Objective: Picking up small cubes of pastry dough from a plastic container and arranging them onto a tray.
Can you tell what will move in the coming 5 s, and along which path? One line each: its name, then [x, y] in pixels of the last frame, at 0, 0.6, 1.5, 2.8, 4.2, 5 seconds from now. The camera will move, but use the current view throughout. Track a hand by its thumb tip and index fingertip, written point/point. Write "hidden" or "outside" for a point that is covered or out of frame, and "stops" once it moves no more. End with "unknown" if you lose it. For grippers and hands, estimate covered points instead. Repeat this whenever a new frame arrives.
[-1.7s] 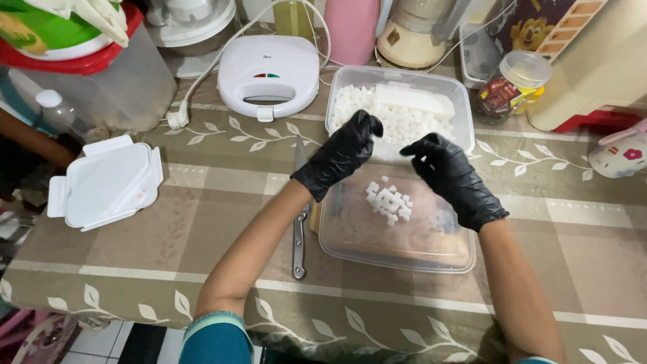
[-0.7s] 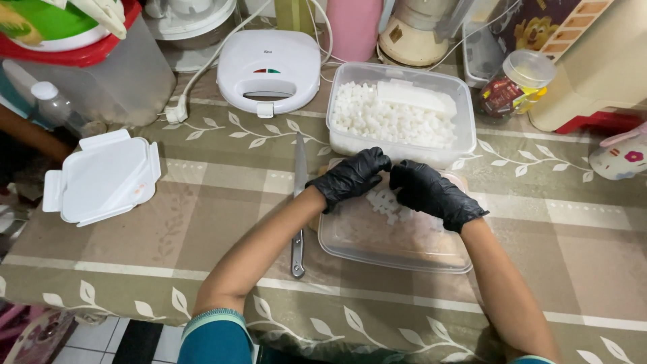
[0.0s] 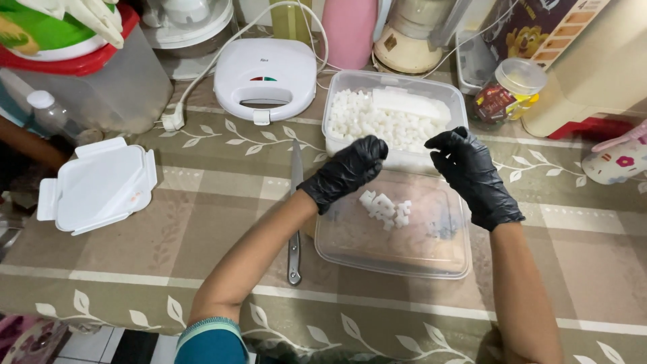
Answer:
left hand: [383, 163]/[387, 145] [365, 195]/[379, 165] [362, 200]/[372, 191] [372, 202]/[381, 184] [366, 134]/[379, 118] [372, 198]/[381, 185]
right hand: [434, 151]/[430, 140] [403, 198]/[396, 189] [403, 204]/[404, 187] [438, 163]/[428, 144] [414, 180]/[405, 171] [413, 198]/[402, 191]

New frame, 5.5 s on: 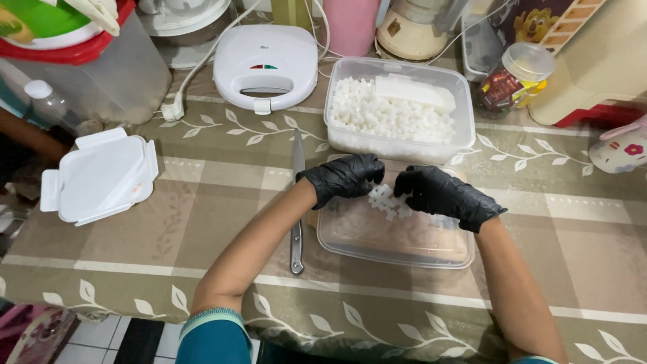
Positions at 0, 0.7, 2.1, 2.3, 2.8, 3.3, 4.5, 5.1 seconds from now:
small white dough cube: hidden hidden [363, 143] [364, 123] hidden hidden hidden hidden
left hand: [376, 189]/[380, 181] [375, 188]/[381, 178] [377, 144]/[376, 141] [374, 125]/[373, 116] [370, 163]/[374, 149] [360, 185]/[362, 163] [374, 201]/[381, 167] [377, 186]/[381, 173]
right hand: [403, 196]/[396, 188] [399, 199]/[398, 183] [404, 187]/[402, 178] [399, 195]/[394, 183] [409, 185]/[396, 180] [419, 183]/[409, 173] [407, 176]/[402, 173] [386, 193]/[378, 181]

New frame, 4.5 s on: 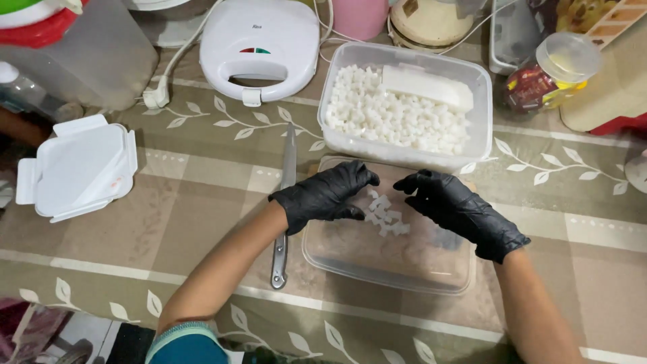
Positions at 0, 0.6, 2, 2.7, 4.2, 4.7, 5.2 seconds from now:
left hand: [369, 219]/[381, 179] [375, 202]/[380, 186] [374, 145]/[374, 124] [377, 203]/[381, 191] [371, 196]/[380, 190] [364, 194]/[379, 188] [386, 132]/[391, 100]
right hand: [407, 199]/[403, 193] [383, 213]/[375, 199] [403, 196]/[394, 184] [431, 173]/[427, 160] [454, 153]/[444, 139] [430, 172]/[421, 162] [394, 212]/[384, 204]

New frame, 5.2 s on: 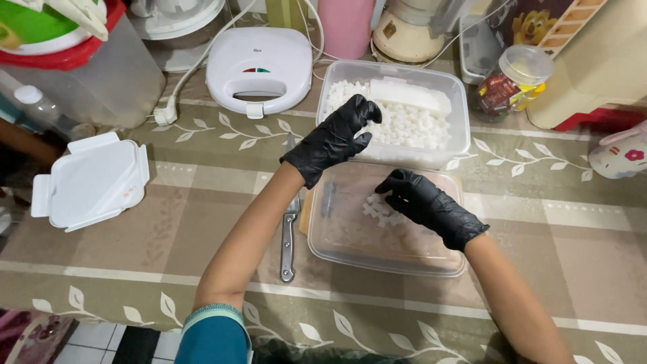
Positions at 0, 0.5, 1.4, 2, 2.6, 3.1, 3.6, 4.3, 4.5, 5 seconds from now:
left hand: [376, 131]/[379, 104] [359, 207]/[371, 186] [374, 204]/[384, 186] [376, 155]/[385, 143] [378, 186]/[387, 167] [373, 223]/[383, 199] [367, 206]/[378, 188] [361, 199]/[374, 179] [360, 197]/[372, 182] [359, 138]/[362, 116]
right hand: [389, 200]/[380, 194] [387, 196]/[388, 189] [401, 205]/[395, 196] [389, 225]/[392, 218] [422, 124]/[419, 112] [399, 216]/[397, 200] [397, 213]/[396, 199] [375, 202]/[369, 194] [375, 200]/[370, 193] [373, 200]/[373, 190]

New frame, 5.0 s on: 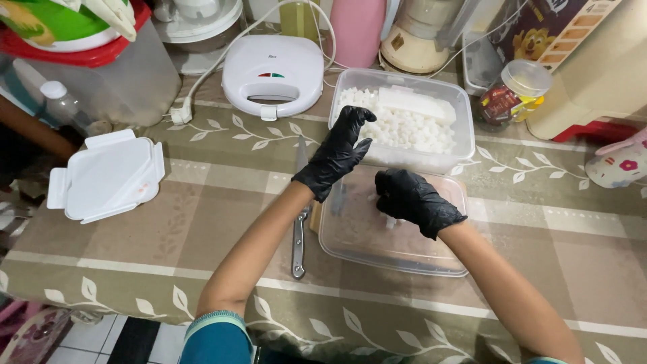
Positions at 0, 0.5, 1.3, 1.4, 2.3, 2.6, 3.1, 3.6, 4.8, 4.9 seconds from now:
small white dough cube: [411, 211] [411, 211] [409, 209] [409, 209] [433, 130] hidden hidden hidden hidden hidden
left hand: [369, 139]/[374, 119] [372, 190]/[381, 171] [370, 202]/[383, 192] [370, 199]/[382, 191] [376, 200]/[383, 184] [374, 205]/[385, 179] [374, 195]/[386, 189] [383, 146]/[387, 122] [396, 213]/[397, 182] [394, 205]/[394, 176]
right hand: [380, 200]/[380, 190] [427, 122]/[429, 107] [409, 215]/[404, 205] [404, 213]/[403, 201] [432, 135]/[428, 120] [427, 137]/[424, 122] [382, 201]/[384, 195] [390, 198]/[387, 195] [393, 213]/[395, 192] [395, 211]/[395, 193]

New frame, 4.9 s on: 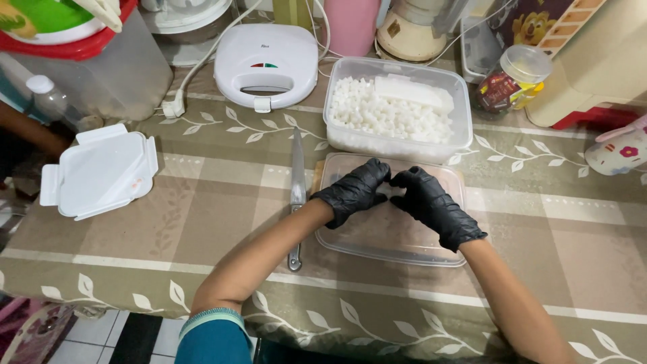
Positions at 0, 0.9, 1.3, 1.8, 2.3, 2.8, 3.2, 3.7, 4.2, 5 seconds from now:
left hand: [391, 196]/[392, 166] [382, 187]/[384, 177] [382, 162]/[385, 134] [381, 146]/[381, 128] [379, 184]/[387, 167] [386, 183]/[394, 160] [382, 186]/[390, 171] [384, 183]/[391, 164] [367, 123]/[372, 100] [382, 185]/[385, 172]
right hand: [391, 201]/[392, 183] [397, 210]/[390, 200] [390, 205]/[391, 198] [413, 156]/[410, 150] [400, 150]/[398, 148] [396, 189]/[395, 181] [402, 196]/[397, 192] [433, 131]/[421, 119] [406, 185]/[402, 173] [397, 185]/[395, 174]

